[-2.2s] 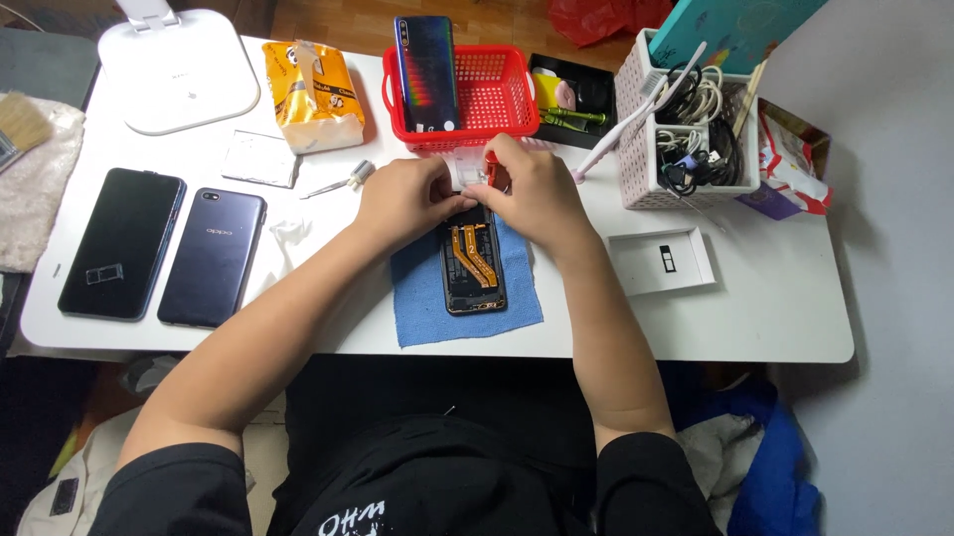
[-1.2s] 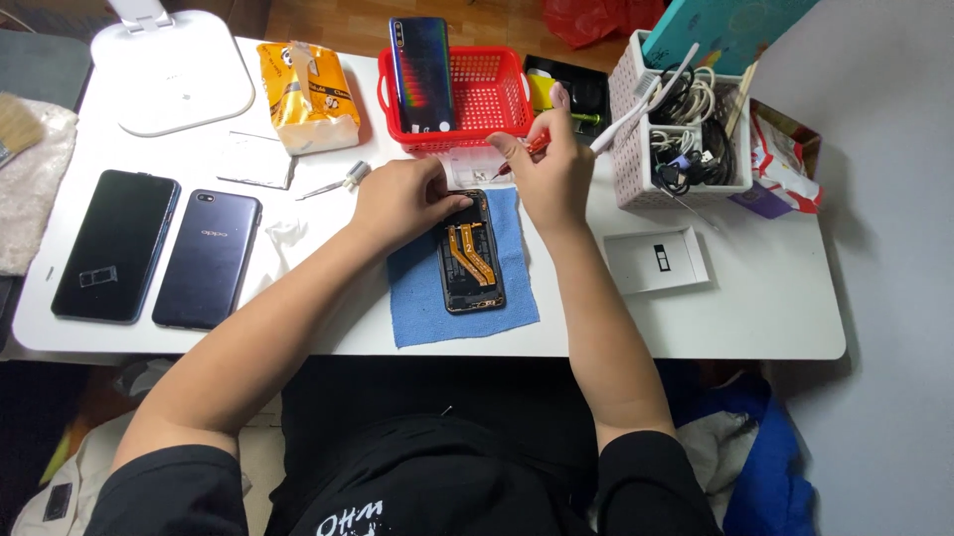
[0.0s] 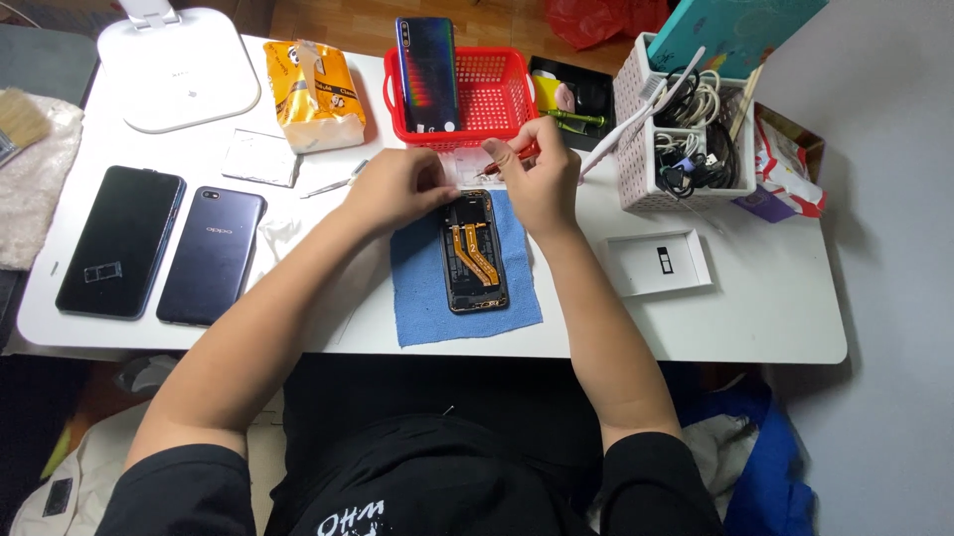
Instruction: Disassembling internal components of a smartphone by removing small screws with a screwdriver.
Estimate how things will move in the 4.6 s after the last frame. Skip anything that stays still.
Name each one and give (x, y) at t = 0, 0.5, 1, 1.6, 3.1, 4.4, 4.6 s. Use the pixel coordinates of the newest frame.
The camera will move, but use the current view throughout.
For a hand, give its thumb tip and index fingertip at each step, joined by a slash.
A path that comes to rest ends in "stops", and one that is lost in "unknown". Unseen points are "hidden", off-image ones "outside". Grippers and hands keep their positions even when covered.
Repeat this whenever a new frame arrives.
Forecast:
red precision screwdriver: (511, 158) (488, 176) (483, 178) (484, 180) (488, 175) (485, 165) (480, 164)
left hand: (452, 193)/(439, 187) (437, 202)/(418, 191) (439, 215)/(419, 196) (443, 222)/(422, 193) (448, 229)/(443, 211) (451, 207)/(443, 199) (447, 204)/(439, 197)
right hand: (492, 140)/(522, 150) (458, 159)/(488, 163) (451, 164)/(481, 165) (451, 165)/(484, 165) (472, 147)/(498, 156) (464, 158)/(495, 129) (467, 154)/(484, 112)

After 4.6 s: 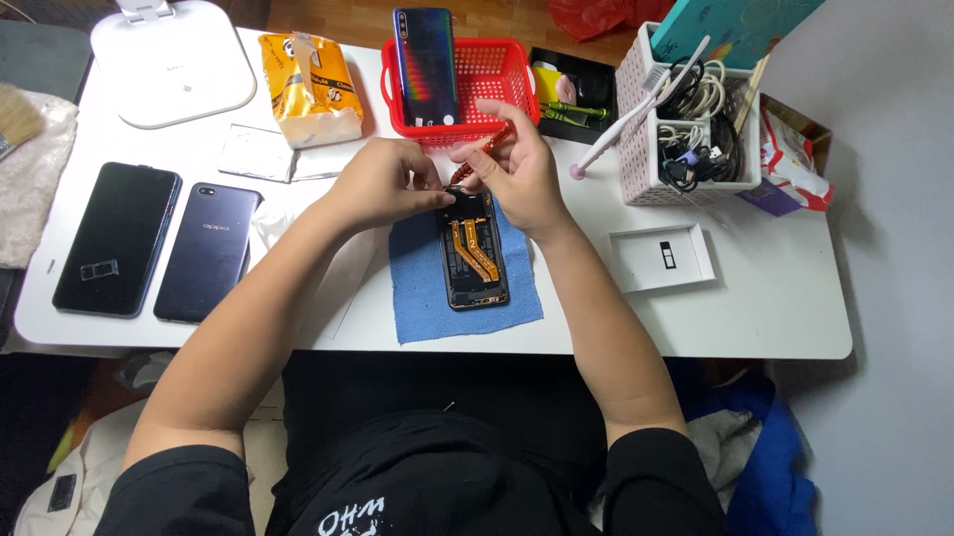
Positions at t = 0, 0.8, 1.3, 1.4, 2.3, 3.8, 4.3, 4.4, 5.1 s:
red precision screwdriver: (479, 158) (467, 169) (463, 170) (463, 170) (456, 184) (445, 174) (459, 175) (458, 176) (455, 181)
left hand: (445, 199)/(437, 192) (430, 197)/(409, 195) stops
right hand: (464, 148)/(482, 104) (455, 161)/(463, 147) (448, 164)/(461, 152) (448, 165)/(461, 153) (425, 189)/(415, 156) (422, 192)/(425, 146) (446, 186)/(430, 135) (436, 185)/(424, 134) (428, 188)/(425, 137)

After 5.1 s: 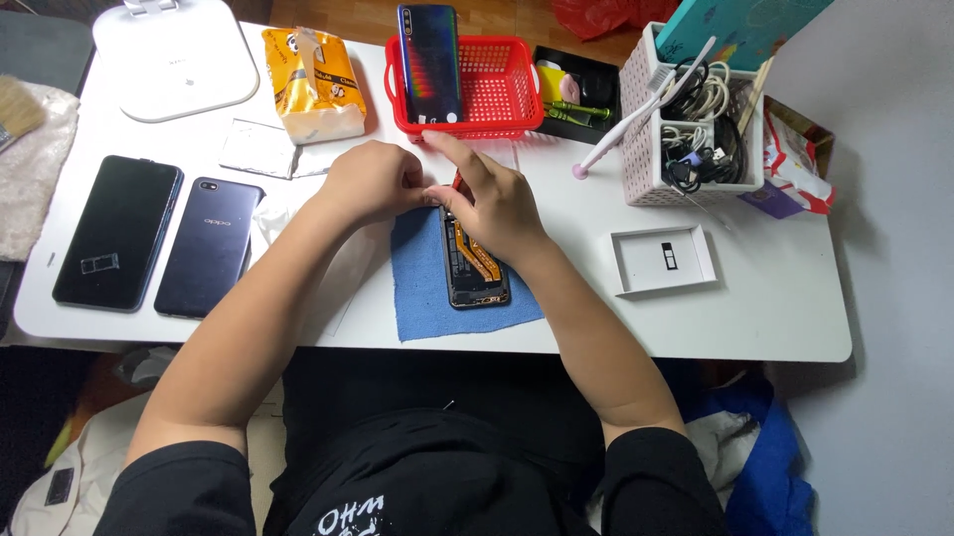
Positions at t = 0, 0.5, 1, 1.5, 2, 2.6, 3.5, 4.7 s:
red precision screwdriver: (458, 180) (456, 177) (459, 176) (462, 173) (462, 174) (472, 171) (516, 143) (515, 150)
right hand: (430, 186)/(429, 135) (439, 187)/(428, 142) (445, 184)/(434, 152) (446, 181)/(428, 134) (445, 182)/(434, 145) (451, 183)/(450, 145) (504, 131)/(513, 131) (500, 142)/(512, 146)

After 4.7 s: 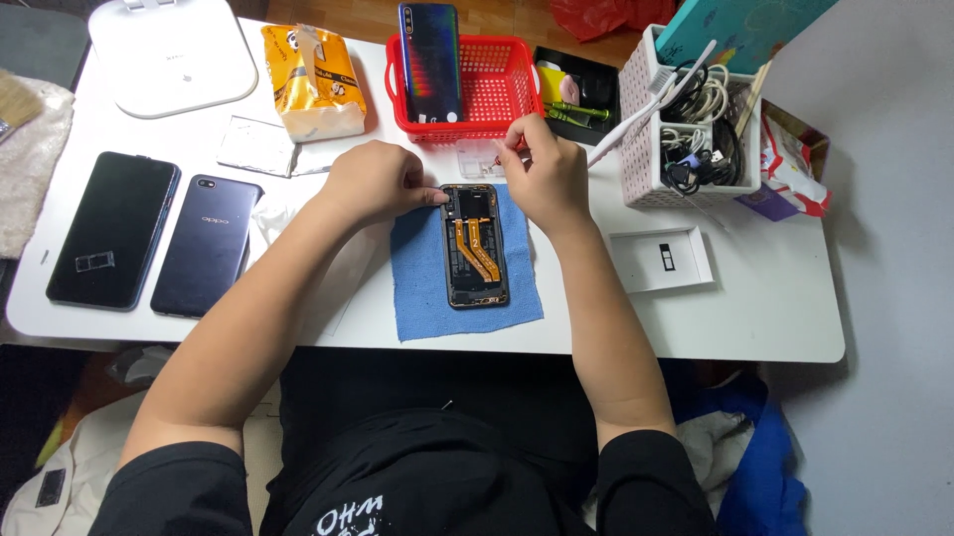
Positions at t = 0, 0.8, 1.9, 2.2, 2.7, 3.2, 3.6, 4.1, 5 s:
red precision screwdriver: (517, 150) (528, 153) (507, 154) (510, 152) (506, 153) (505, 155) (503, 155) (496, 160) (484, 169)
left hand: (443, 197)/(413, 193) (443, 197)/(413, 193) (471, 185)/(465, 176) (466, 183)/(464, 176) (465, 185)/(464, 177) (463, 182)/(463, 175) (472, 190)/(465, 153) (437, 204)/(426, 190) (439, 214)/(428, 187)
right hand: (502, 142)/(514, 146) (510, 134)/(519, 139) (507, 136)/(527, 129) (508, 135)/(527, 129) (506, 138)/(525, 133) (503, 139)/(520, 136) (499, 141)/(513, 135) (490, 141)/(497, 131) (474, 151)/(479, 137)

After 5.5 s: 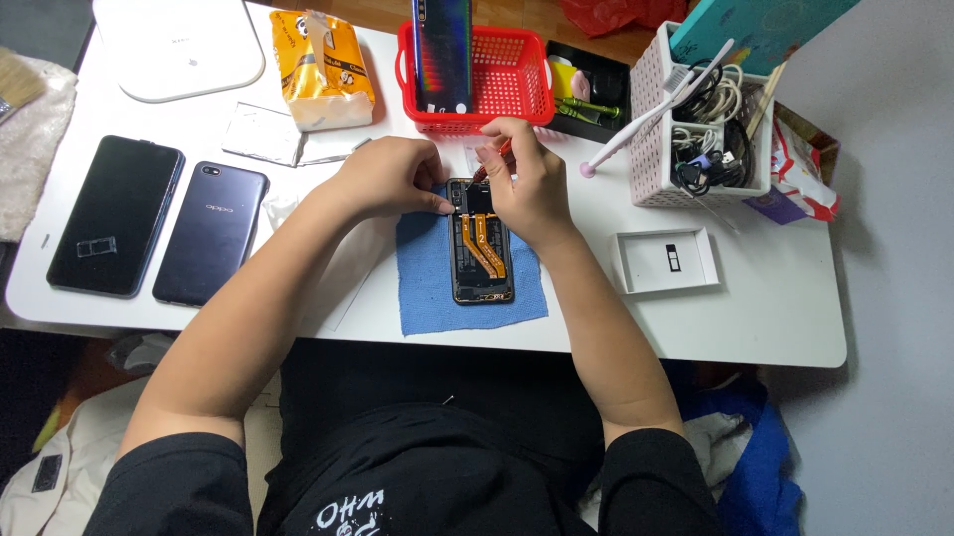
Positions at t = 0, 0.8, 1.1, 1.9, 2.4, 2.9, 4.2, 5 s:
red precision screwdriver: (493, 162) (491, 164) (490, 163) (489, 165) (511, 154) (510, 151) stops
right hand: (482, 146)/(489, 132) (481, 148)/(486, 135) (480, 148)/(485, 135) (478, 148)/(482, 136) (502, 135)/(506, 123) (505, 132)/(513, 121) (504, 134)/(511, 121) (492, 137)/(498, 114)

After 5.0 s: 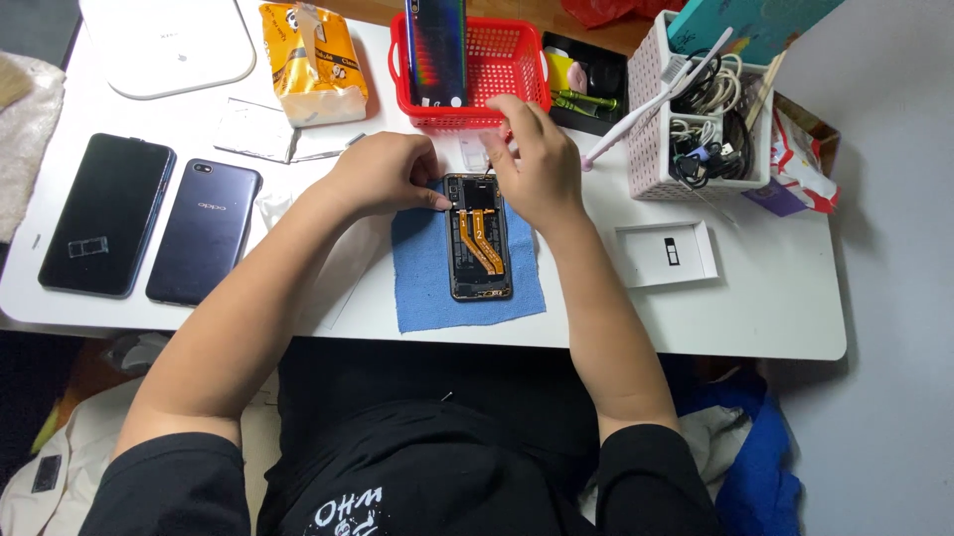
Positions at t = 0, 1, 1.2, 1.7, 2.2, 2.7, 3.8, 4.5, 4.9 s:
right hand: (487, 131)/(493, 107) (475, 137)/(494, 85) (493, 141)/(497, 69) (501, 145)/(493, 72) (501, 146)/(488, 84) (490, 141)/(480, 101) (505, 123)/(513, 110) (508, 119)/(513, 105) (511, 118)/(514, 104)

